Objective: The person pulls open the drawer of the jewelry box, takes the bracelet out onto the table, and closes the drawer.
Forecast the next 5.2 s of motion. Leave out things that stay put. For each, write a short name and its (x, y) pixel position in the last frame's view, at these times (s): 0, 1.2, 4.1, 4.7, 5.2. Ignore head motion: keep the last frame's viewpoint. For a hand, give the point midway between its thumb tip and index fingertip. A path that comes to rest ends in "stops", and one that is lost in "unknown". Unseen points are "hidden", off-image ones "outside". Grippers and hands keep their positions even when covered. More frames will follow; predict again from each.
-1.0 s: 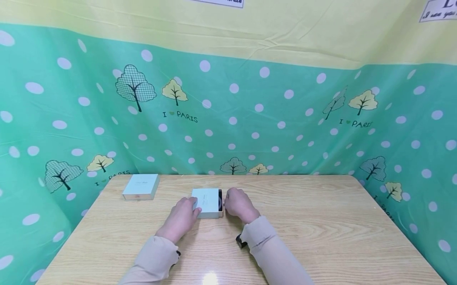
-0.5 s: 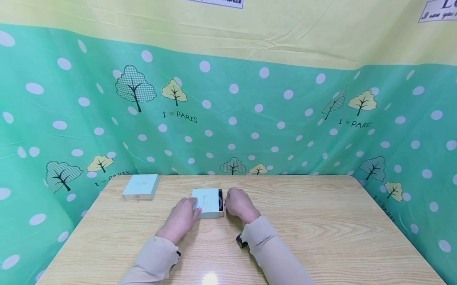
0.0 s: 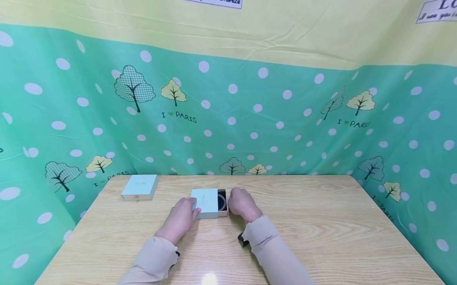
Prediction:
right hand: (228, 202) (230, 204) (239, 203) stops

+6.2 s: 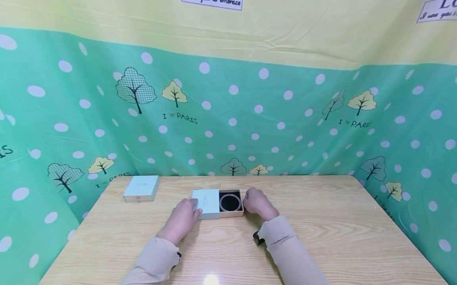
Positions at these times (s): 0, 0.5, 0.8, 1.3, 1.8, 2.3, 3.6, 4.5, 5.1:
right hand: (246, 203) (246, 201) (243, 195) (237, 187) (229, 193) (224, 196) (223, 202) stops

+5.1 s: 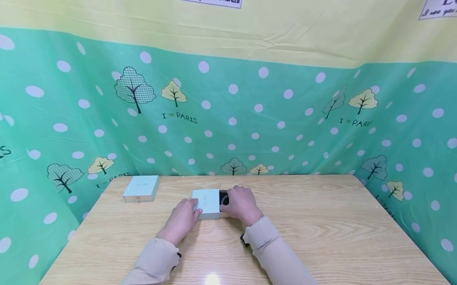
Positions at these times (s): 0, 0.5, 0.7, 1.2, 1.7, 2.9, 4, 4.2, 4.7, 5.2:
pale bangle bracelet: (228, 202) (227, 202) (227, 202) (228, 201) (229, 200) (231, 198) (236, 197) (237, 196) (239, 197) (242, 197)
right hand: (222, 205) (222, 207) (222, 207) (222, 205) (222, 203) (224, 199) (231, 198) (232, 198) (234, 199) (237, 199)

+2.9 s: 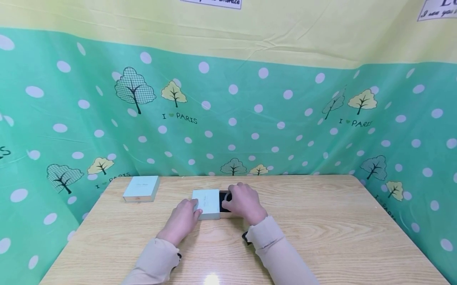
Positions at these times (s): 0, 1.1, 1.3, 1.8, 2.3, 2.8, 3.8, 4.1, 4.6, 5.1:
pale bangle bracelet: (231, 198) (236, 197) (237, 197) (239, 197) (242, 197) (244, 196) (251, 196) (252, 197) (253, 199) (253, 201)
right hand: (224, 199) (231, 199) (232, 198) (234, 199) (237, 199) (240, 199) (247, 198) (249, 200) (248, 204) (248, 207)

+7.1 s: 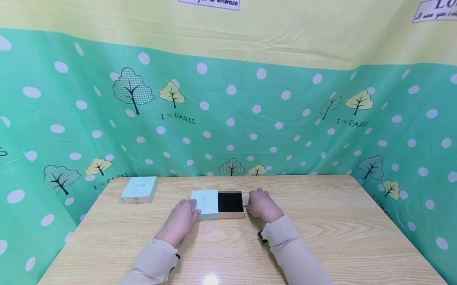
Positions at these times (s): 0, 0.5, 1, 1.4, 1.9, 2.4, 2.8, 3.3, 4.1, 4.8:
right hand: (247, 210) (246, 210) (246, 208) (245, 205) (242, 203) (240, 202) (239, 202) (238, 203) stops

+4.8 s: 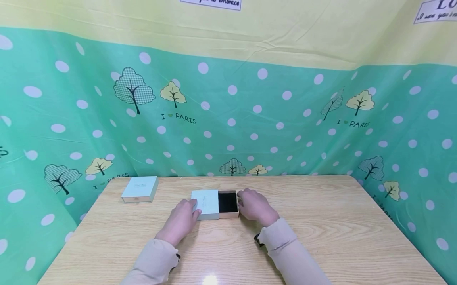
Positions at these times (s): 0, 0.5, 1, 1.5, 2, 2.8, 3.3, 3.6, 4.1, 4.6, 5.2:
right hand: (236, 204) (236, 204) (236, 204) (236, 205) (235, 206) (231, 207) (229, 209) stops

